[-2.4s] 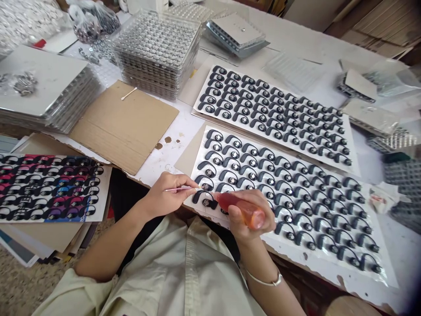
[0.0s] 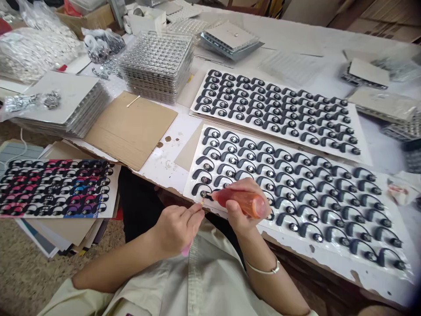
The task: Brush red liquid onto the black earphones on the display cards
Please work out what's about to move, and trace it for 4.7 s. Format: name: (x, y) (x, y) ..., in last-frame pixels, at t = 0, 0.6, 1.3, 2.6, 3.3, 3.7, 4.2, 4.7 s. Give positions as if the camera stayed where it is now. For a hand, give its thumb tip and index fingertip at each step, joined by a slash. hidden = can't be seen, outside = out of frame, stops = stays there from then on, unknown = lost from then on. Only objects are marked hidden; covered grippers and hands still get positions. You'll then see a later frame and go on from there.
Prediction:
squeeze bottle of red liquid: (240, 202) (233, 201) (233, 202) (238, 204) (240, 213) (238, 214) stops
right hand: (226, 200)/(232, 189) (219, 198)/(224, 189) (217, 199)/(224, 191) (224, 198)/(230, 192) (223, 209)/(231, 198) stops

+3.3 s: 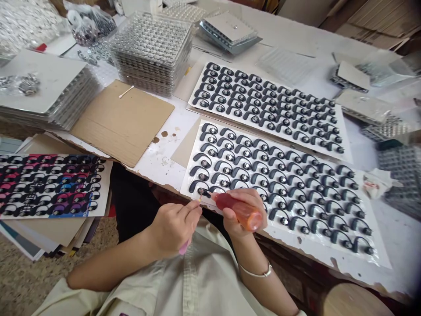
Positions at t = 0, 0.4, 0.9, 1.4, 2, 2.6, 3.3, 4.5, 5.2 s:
squeeze bottle of red liquid: (239, 210) (237, 211) (238, 212) (237, 213) (237, 214) (235, 214) (231, 216) (216, 231) (276, 234)
thin pink-handled brush: (189, 231) (189, 231) (188, 231) (185, 229) (181, 221) (176, 209) (176, 196) (182, 185) (178, 189)
left hand: (194, 215)/(200, 211) (194, 215)/(200, 210) (195, 215)/(199, 210) (192, 212)/(199, 209) (193, 208)/(200, 207) (191, 203)/(196, 200) (191, 197)/(194, 196) (193, 190)/(196, 193) (192, 194)/(194, 195)
right hand: (222, 207)/(230, 196) (219, 207)/(230, 196) (220, 207)/(230, 197) (221, 209)/(230, 199) (221, 210)/(228, 200) (221, 212)/(227, 200) (215, 215)/(222, 200) (201, 226)/(210, 219) (269, 238)/(277, 214)

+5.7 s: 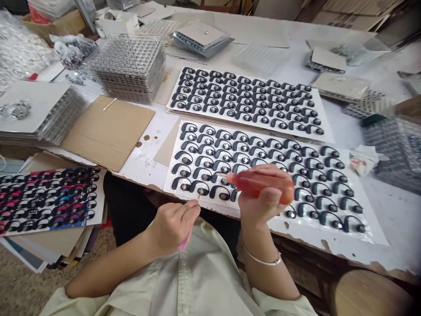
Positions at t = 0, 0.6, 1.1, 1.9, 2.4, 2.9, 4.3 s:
squeeze bottle of red liquid: (262, 185) (227, 194) (227, 195) (229, 197) (232, 198) (229, 200) (233, 203)
thin pink-handled brush: (188, 228) (195, 235) (195, 235) (195, 235) (195, 234) (195, 235) (190, 231)
left hand: (191, 211)/(200, 209) (198, 215)/(201, 210) (199, 217)/(201, 211) (199, 217)/(201, 211) (199, 215)/(201, 211) stops
right hand: (272, 192)/(260, 174) (217, 191)/(225, 184) (216, 193)/(224, 185) (219, 195)/(228, 186) (220, 197)/(229, 187) (217, 200)/(227, 188) (221, 202)/(234, 191)

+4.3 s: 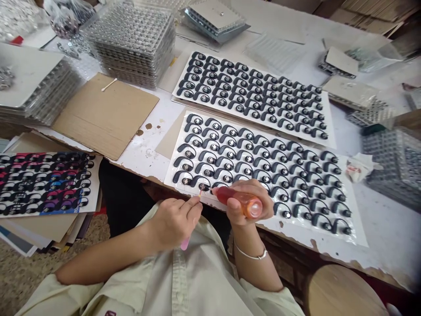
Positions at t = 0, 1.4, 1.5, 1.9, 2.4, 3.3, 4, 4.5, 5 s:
squeeze bottle of red liquid: (238, 201) (260, 197) (257, 198) (245, 201) (243, 200) (239, 204) (228, 217) (234, 219) (281, 178)
thin pink-handled brush: (190, 226) (178, 204) (177, 201) (176, 197) (176, 196) (175, 188) (175, 184) (174, 184) (189, 201)
left hand: (197, 211)/(201, 205) (191, 198)/(196, 197) (191, 197)/(195, 196) (191, 195)/(195, 194) (190, 195)/(194, 193) (190, 190)/(192, 189) (190, 188)/(192, 188) (189, 188)/(192, 188) (199, 190)/(209, 189)
right hand: (224, 199)/(240, 189) (265, 194)/(256, 182) (258, 195)/(254, 186) (243, 195)/(244, 190) (240, 194)/(243, 190) (233, 201)/(238, 195) (214, 217)/(233, 207) (222, 216)/(237, 210) (284, 179)/(280, 168)

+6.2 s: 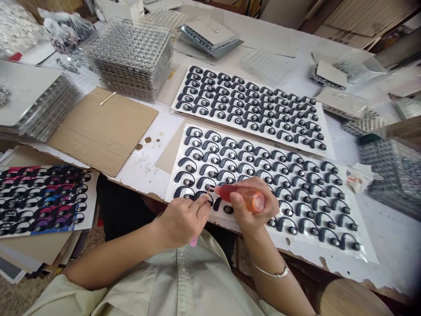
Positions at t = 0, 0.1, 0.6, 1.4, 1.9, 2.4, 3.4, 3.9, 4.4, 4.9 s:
squeeze bottle of red liquid: (241, 197) (241, 197) (241, 197) (243, 196) (246, 198) (249, 200) stops
thin pink-handled brush: (199, 224) (198, 224) (198, 223) (197, 224) (197, 224) (198, 224) (197, 224) (197, 224) (194, 224) (192, 219)
right hand: (229, 192)/(239, 187) (228, 192)/(240, 188) (228, 192)/(239, 188) (231, 190)/(241, 188) (232, 191)/(243, 188) (236, 194)/(248, 190) (235, 193)/(247, 191) stops

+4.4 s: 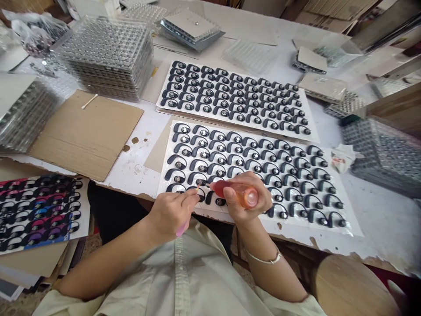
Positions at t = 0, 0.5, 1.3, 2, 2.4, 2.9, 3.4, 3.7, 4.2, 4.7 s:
squeeze bottle of red liquid: (235, 192) (235, 192) (232, 193) (228, 195) (265, 187) (249, 166) (232, 168) stops
thin pink-handled brush: (186, 219) (183, 215) (175, 195) (175, 188) (176, 186) (188, 199) (191, 200) stops
left hand: (190, 200)/(199, 199) (189, 198)/(199, 197) (188, 192)/(194, 188) (187, 189)/(192, 186) (188, 188)/(191, 188) (191, 186)/(202, 183) (197, 185)/(201, 184) stops
right hand: (222, 186)/(233, 183) (222, 187)/(231, 184) (221, 188)/(229, 183) (215, 191)/(227, 184) (279, 178)/(266, 185) (234, 162)/(242, 155) (220, 166)/(228, 159) stops

